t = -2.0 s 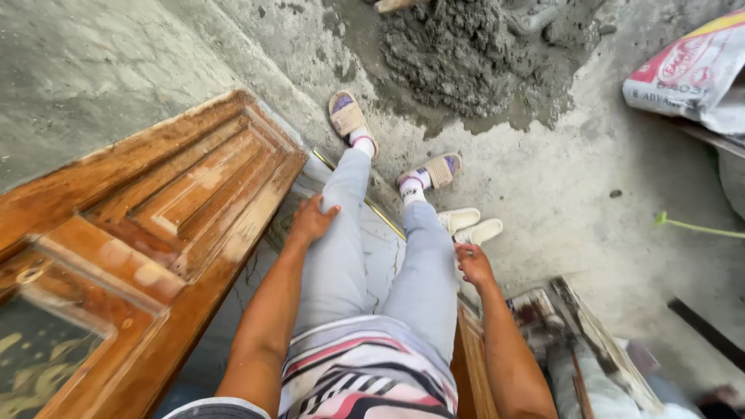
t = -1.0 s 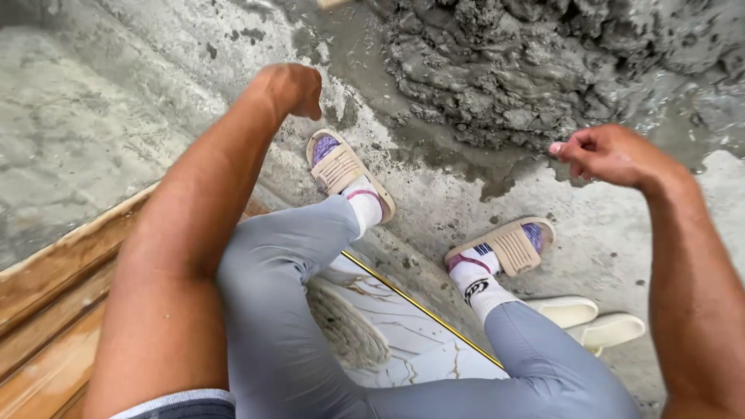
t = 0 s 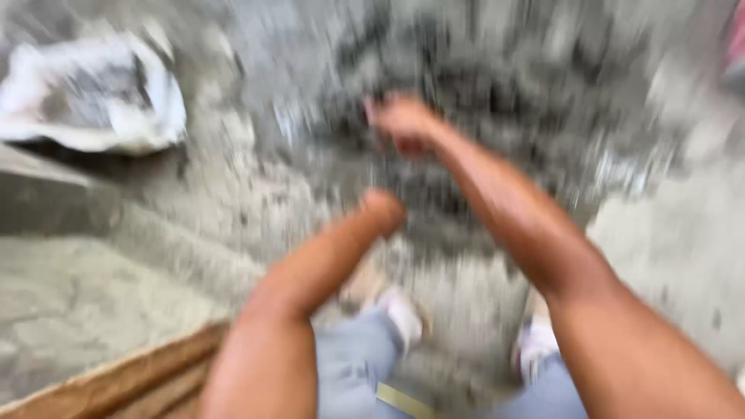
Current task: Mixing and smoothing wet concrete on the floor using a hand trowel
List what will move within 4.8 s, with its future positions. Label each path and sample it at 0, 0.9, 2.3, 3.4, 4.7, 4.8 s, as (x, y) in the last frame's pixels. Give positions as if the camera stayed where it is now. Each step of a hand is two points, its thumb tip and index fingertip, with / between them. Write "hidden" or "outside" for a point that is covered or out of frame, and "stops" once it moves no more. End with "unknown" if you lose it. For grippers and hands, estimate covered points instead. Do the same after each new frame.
steel hand trowel with cement-stained wooden handle: (358, 67) (420, 96) (483, 88) (481, 96) (442, 76) (424, 80)
left hand: (379, 232)/(387, 219) (377, 225)/(381, 209) (269, 157)/(299, 152) (317, 146)/(310, 137) (318, 144)/(308, 130) (316, 144)/(307, 130)
right hand: (368, 115)/(384, 134) (424, 112)/(431, 124) (526, 116)/(523, 144) (518, 97)/(557, 106) (475, 139)/(495, 122) (461, 137)/(482, 122)

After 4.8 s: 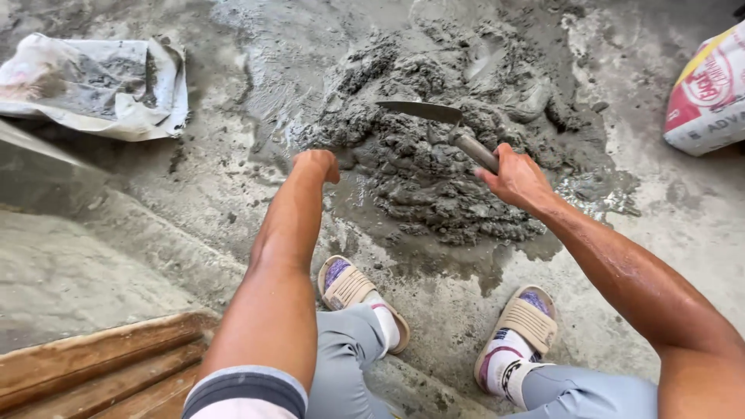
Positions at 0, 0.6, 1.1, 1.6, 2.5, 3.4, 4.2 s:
steel hand trowel with cement-stained wooden handle: (452, 127) (350, 148) (362, 162) (372, 174) (393, 106) (369, 149) (337, 153)
left hand: (333, 184)/(323, 173) (264, 166)/(256, 177) (255, 150)/(251, 155) (245, 170)/(244, 171) (264, 190)/(263, 190) (266, 201)/(260, 196) (276, 194)/(272, 193)
right hand: (479, 177)/(495, 165) (374, 186)/(391, 175) (290, 206)/(295, 221) (384, 198)/(385, 199) (417, 138)/(408, 148) (377, 176)/(378, 174) (348, 183)/(350, 201)

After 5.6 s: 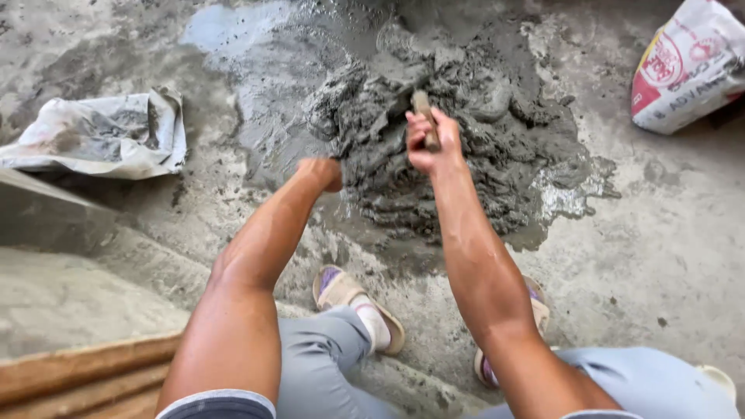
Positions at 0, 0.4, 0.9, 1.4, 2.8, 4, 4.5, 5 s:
steel hand trowel with cement-stained wooden handle: (418, 98) (383, 82) (378, 72) (251, 138) (302, 105) (386, 80) (288, 148) (338, 152)
left hand: (324, 173)/(326, 181) (376, 174)/(367, 190) (386, 106)/(390, 122) (271, 162)/(271, 167) (317, 126)/(316, 134) (363, 133)/(361, 122) (311, 168)/(316, 175) (351, 178)/(353, 186)
right hand: (431, 109)/(414, 115) (392, 91)/(383, 114) (391, 145)/(398, 107) (412, 203)/(407, 187) (433, 245)/(431, 230) (419, 231)/(412, 215) (426, 238)/(422, 222) (427, 239)/(423, 224)

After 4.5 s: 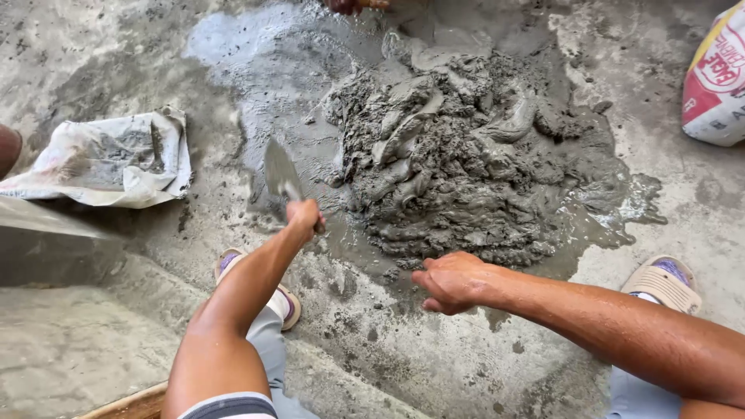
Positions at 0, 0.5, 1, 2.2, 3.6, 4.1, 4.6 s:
steel hand trowel with cement-stained wooden handle: (286, 184) (339, 187) (382, 149) (415, 291) (485, 132) (378, 288) (366, 218)
left hand: (312, 203)/(318, 210) (355, 213)/(357, 223) (397, 196)/(384, 192) (272, 214)/(262, 217) (284, 217)/(271, 206) (292, 210)/(282, 201) (287, 205)/(272, 197)
right hand: (430, 306)/(427, 282) (432, 305)/(428, 282) (431, 281)/(446, 253) (452, 294)/(469, 287) (517, 140)/(515, 171) (410, 299)/(428, 286) (388, 242)/(406, 244)

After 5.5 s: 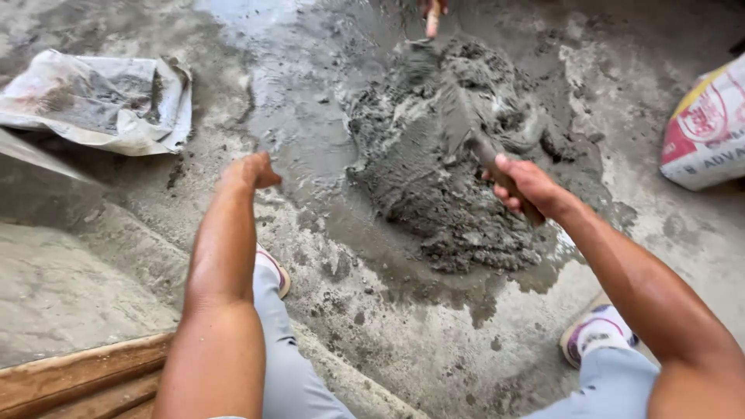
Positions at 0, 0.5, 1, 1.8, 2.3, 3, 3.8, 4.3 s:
steel hand trowel with cement-stained wooden handle: (475, 137) (318, 254) (356, 205) (431, 140) (434, 182) (466, 268) (481, 184) (477, 168)
left hand: (279, 178)/(262, 166) (290, 177)/(284, 176) (281, 181)/(277, 181) (248, 171)/(250, 163) (276, 182)/(268, 180) (266, 192)/(262, 180) (280, 191)/(269, 190) (293, 190)/(278, 181)
right hand: (496, 156)/(490, 176) (341, 271)/(358, 277) (359, 231)/(368, 239) (450, 155)/(443, 171) (483, 208)/(494, 211) (503, 275)/(526, 276) (517, 205)/(536, 227) (505, 184)/(510, 214)

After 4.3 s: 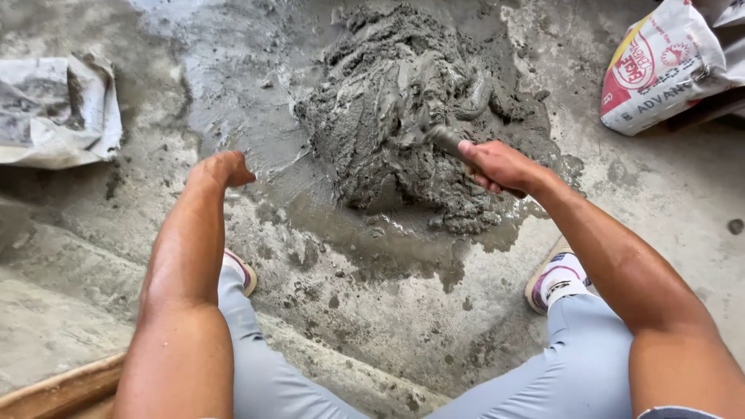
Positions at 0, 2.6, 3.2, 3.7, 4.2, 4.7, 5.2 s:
steel hand trowel with cement-stained wooden handle: (435, 134) (358, 246) (366, 189) (419, 132) (388, 137) (379, 94) (442, 193)
left hand: (253, 179)/(235, 173) (207, 160)/(215, 159) (252, 162)/(241, 160) (315, 177)/(300, 173) (399, 176)/(394, 180) (384, 155)/(363, 141) (408, 215)/(397, 218)
right hand: (463, 146)/(471, 175) (392, 257)/(413, 259) (391, 212)/(411, 223) (410, 167)/(414, 178) (458, 210)/(452, 202) (466, 209)/(474, 168) (543, 196)/(560, 198)

